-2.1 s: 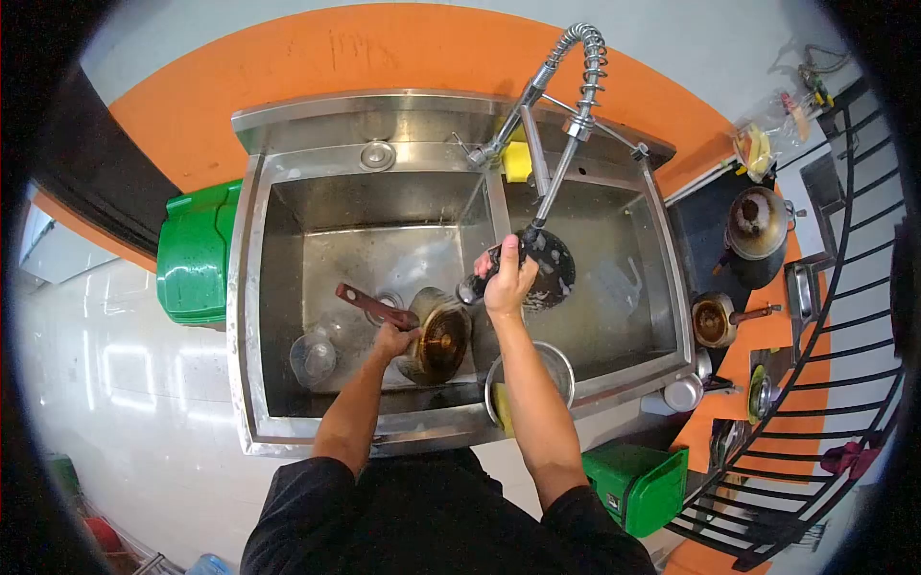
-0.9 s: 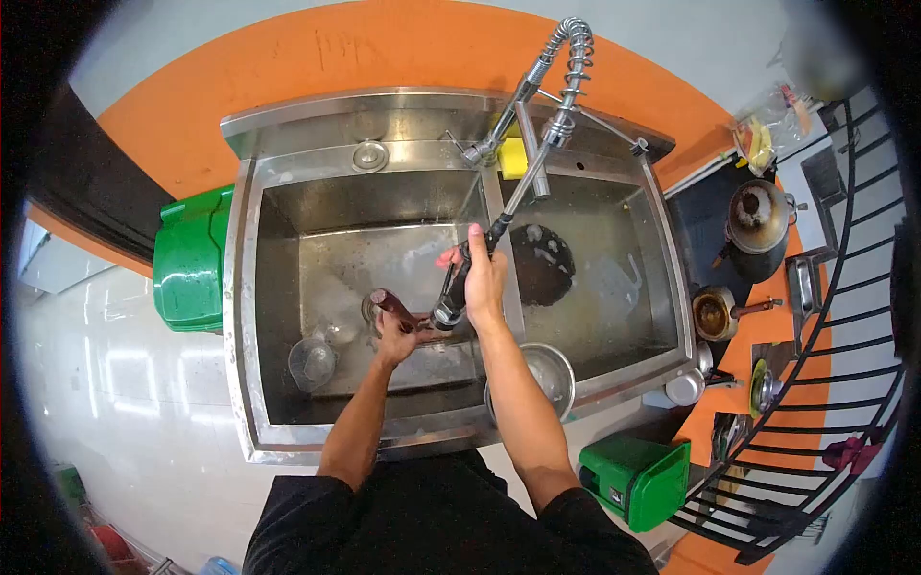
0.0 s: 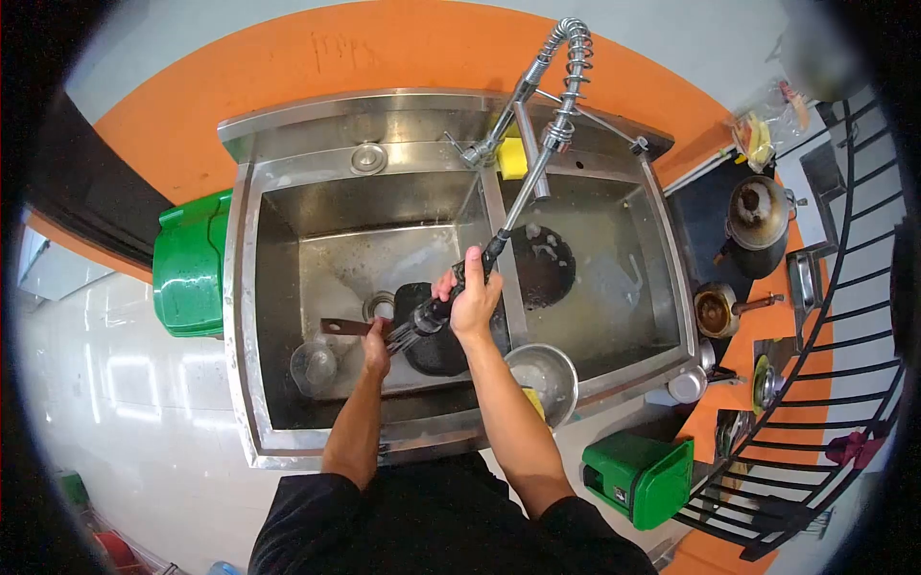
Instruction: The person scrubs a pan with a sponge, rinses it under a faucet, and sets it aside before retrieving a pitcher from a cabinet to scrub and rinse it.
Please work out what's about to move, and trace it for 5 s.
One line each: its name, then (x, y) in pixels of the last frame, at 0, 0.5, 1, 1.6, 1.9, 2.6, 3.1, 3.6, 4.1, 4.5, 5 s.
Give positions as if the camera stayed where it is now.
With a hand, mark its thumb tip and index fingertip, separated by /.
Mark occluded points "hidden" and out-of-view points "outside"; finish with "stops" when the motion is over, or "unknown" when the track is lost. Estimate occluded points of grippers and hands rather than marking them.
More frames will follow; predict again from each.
square black grill pan with wooden handle: (429, 333) (413, 313) (399, 295) (416, 305) (408, 311) (388, 293) (378, 290) (387, 295) (415, 315) (416, 316) (403, 304)
black faucet sprayer on spring hose: (452, 295) (440, 282) (466, 276) (429, 288) (471, 260) (460, 275) (468, 243) (464, 233) (416, 266) (435, 264) (453, 272)
left hand: (380, 311)/(388, 319) (332, 305)/(346, 314) (309, 314)/(341, 301) (326, 307)/(366, 292) (313, 314)/(354, 304) (283, 317)/(333, 293) (351, 315)/(343, 301) (339, 312)/(338, 316) (378, 312)/(375, 307) (373, 297)/(373, 294) (362, 313)/(358, 317)
right hand: (478, 243)/(456, 277) (473, 239)/(445, 267) (494, 243)/(465, 267) (460, 246)/(431, 274) (495, 232)/(468, 250) (464, 236)/(452, 253) (420, 268)/(434, 266) (448, 220)/(454, 212) (428, 217)/(417, 238) (452, 216)/(434, 249) (457, 230)/(443, 265)

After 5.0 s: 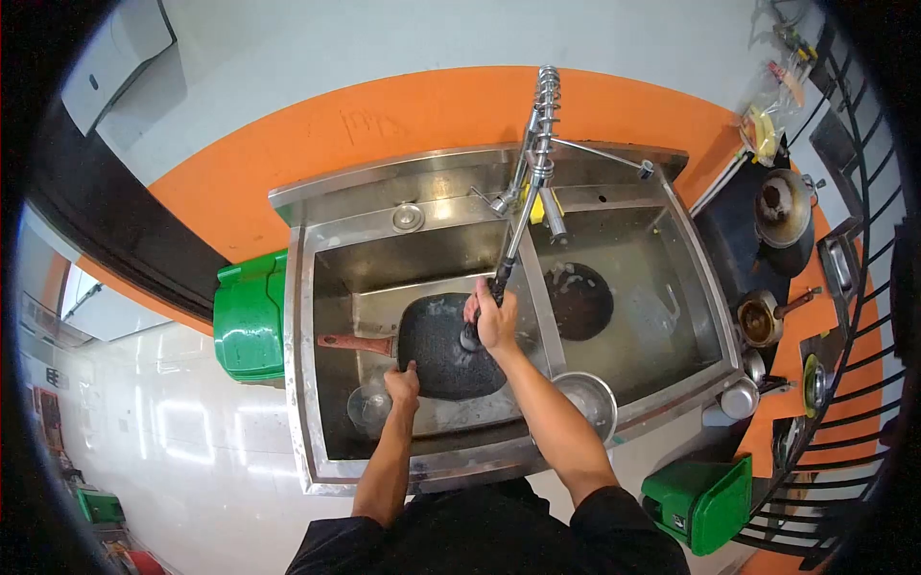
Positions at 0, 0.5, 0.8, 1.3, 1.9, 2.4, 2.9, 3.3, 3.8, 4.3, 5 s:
square black grill pan with wooden handle: (450, 346) (449, 346) (462, 347) (406, 337) (374, 319) (381, 338) (436, 345) (446, 363) (445, 362) (448, 369) (407, 341)
black faucet sprayer on spring hose: (484, 309) (485, 307) (483, 296) (518, 278) (518, 278) (515, 258) (455, 307) (450, 301) (463, 302) (481, 305) (495, 274)
left hand: (412, 356)/(410, 360) (414, 360)/(408, 365) (421, 349)/(416, 359) (356, 349)/(358, 353) (319, 354)/(314, 341) (325, 357)/(323, 359) (392, 354)/(393, 349) (444, 341)/(436, 330) (407, 349)/(404, 346) (411, 363)/(397, 360) (352, 348)/(347, 345)
right hand: (482, 273)/(474, 304) (477, 272)/(473, 303) (485, 263)/(473, 292) (487, 315)/(508, 314) (405, 342)/(406, 339) (515, 262)/(546, 246) (451, 260)/(448, 265) (451, 257)/(437, 292) (471, 262)/(459, 288) (484, 265)/(476, 295) (453, 389)/(454, 383)

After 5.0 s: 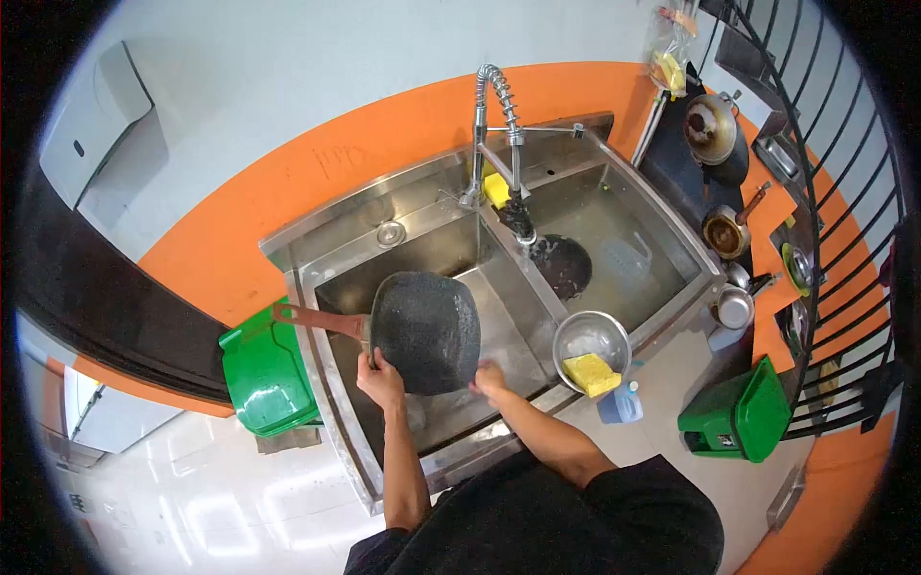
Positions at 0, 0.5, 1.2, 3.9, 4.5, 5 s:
square black grill pan with wooden handle: (424, 332) (413, 320) (540, 291) (720, 223) stops
clear plastic pitcher: (413, 414) (413, 414) (413, 414) hidden (438, 397) (403, 420)
left hand: (379, 349)/(373, 349) (365, 359)/(359, 339) (522, 281)/(546, 244) unknown
right hand: (477, 367)/(476, 363) (444, 357)/(443, 353) (610, 244)/(605, 240) (744, 191)/(743, 193) (717, 200)/(714, 198) (540, 253)/(540, 226)

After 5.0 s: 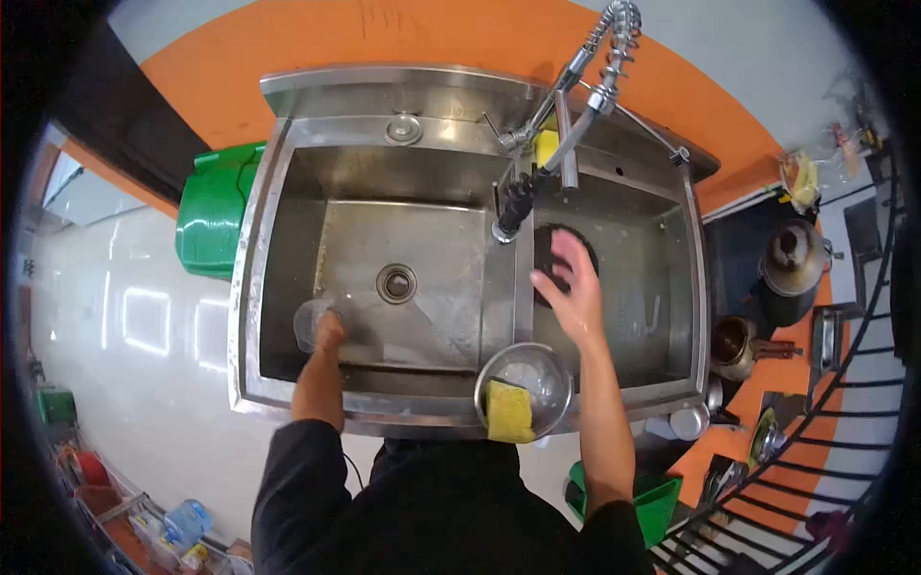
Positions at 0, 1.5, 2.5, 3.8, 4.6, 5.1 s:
black faucet sprayer on spring hose: (514, 207) (458, 251) (477, 265) (475, 269) (463, 261) (472, 267)
clear plastic pitcher: (317, 323) (395, 327) (395, 327) (395, 327) (380, 297) (390, 315)
small clear plastic cup: hidden (429, 280) (450, 298) (462, 305) hidden hidden
left hand: (348, 321)/(337, 315) (445, 295)/(445, 287) (464, 277)/(472, 282) (472, 314)/(468, 290) (395, 303)/(370, 290) (389, 310)/(395, 307)
right hand: (538, 268)/(561, 235) (462, 198)/(447, 214) (490, 206)/(475, 242) (497, 209)/(483, 242) (483, 201)/(470, 229) (491, 211)/(480, 241)

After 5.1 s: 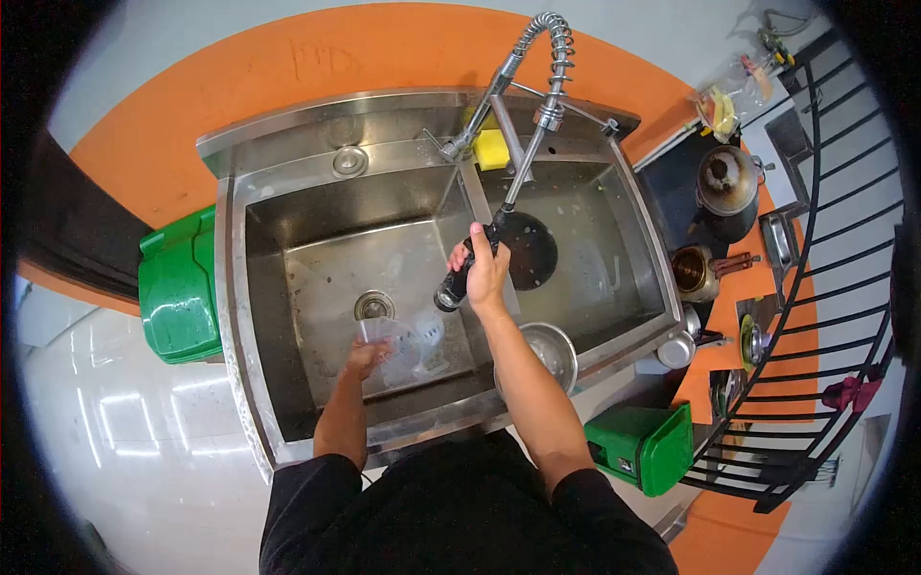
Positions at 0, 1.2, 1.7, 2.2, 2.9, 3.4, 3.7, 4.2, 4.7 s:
black faucet sprayer on spring hose: (465, 273) (454, 269) (468, 271) (453, 289) (467, 277) (460, 281) (481, 264) (464, 281) (457, 296)
clear plastic pitcher: (383, 342) (403, 312) (397, 303) (390, 300) (404, 318) (418, 298) (418, 314) (415, 330) (417, 339)
left hand: (381, 337)/(384, 333) (413, 318)/(409, 299) (392, 316)/(389, 308) (393, 309)/(402, 304) (400, 321)/(393, 307) (398, 328)/(414, 314) (401, 343)/(412, 334) (395, 339)/(412, 332) (401, 329)/(398, 314)
right hand: (477, 220)/(471, 248) (458, 223)/(448, 254) (472, 226)/(461, 252) (469, 233)/(457, 262) (475, 231)/(461, 261) (478, 226)/(457, 263) (502, 217)/(479, 244) (480, 224)/(464, 258) (468, 241)/(454, 276)

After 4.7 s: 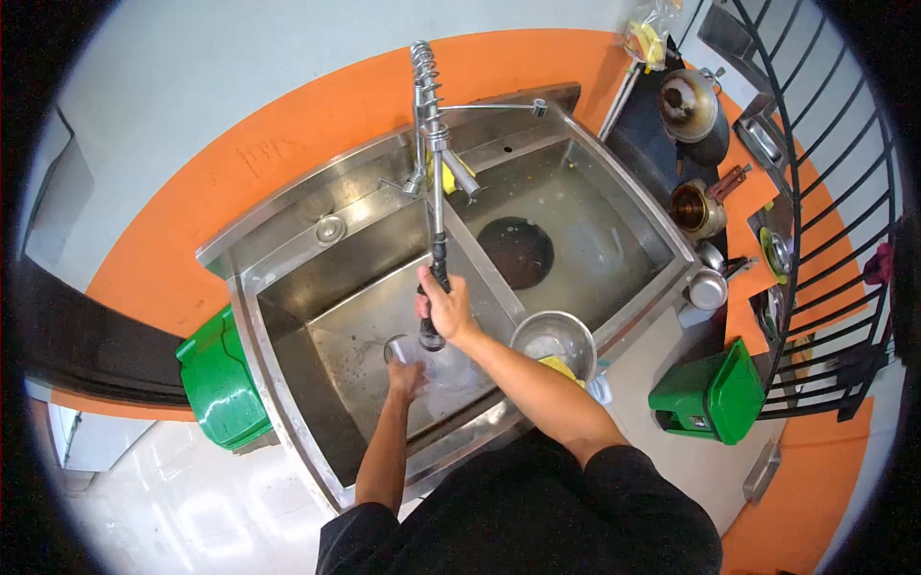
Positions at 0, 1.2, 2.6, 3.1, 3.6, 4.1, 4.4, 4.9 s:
black faucet sprayer on spring hose: (435, 312) (453, 304) (450, 235) (450, 235) hidden hidden hidden hidden
clear plastic pitcher: (436, 364) (429, 354) (380, 311) (364, 326) hidden hidden hidden (765, 517)
small clear plastic cup: hidden hidden (392, 373) (372, 369) hidden hidden hidden hidden
left hand: (420, 359)/(414, 347) (427, 358)/(422, 351) (389, 355)/(373, 345) (383, 366)/(355, 344) (672, 398)/(682, 371) (716, 478)/(728, 460) (733, 487)/(743, 471) (765, 517)/(772, 508)
right hand: (423, 263)/(426, 296) (444, 259)/(445, 289) (396, 331)/(391, 336) (427, 381)/(412, 357) (695, 456)/(696, 449) outside outside unknown

